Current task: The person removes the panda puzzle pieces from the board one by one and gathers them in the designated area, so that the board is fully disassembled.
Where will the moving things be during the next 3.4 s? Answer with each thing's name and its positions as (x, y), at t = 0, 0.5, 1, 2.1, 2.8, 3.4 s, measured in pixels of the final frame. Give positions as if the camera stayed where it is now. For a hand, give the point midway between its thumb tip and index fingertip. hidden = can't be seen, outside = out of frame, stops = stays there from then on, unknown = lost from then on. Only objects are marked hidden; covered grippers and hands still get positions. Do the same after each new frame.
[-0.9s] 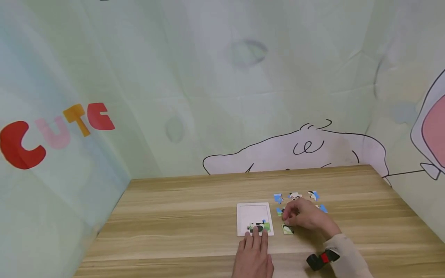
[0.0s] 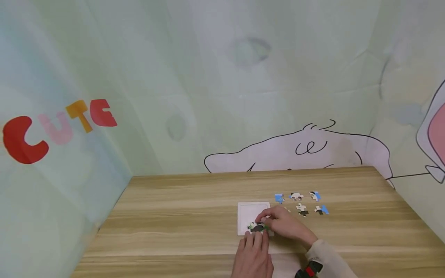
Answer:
black, white and green panda puzzle piece: (256, 227) (255, 227) (276, 215) (309, 227) (309, 227) hidden
green corner puzzle piece: (266, 225) (266, 225) (266, 225) (266, 225) (266, 226) (277, 218)
right hand: (250, 220) (248, 220) (269, 210) (287, 215) (256, 218) (267, 208)

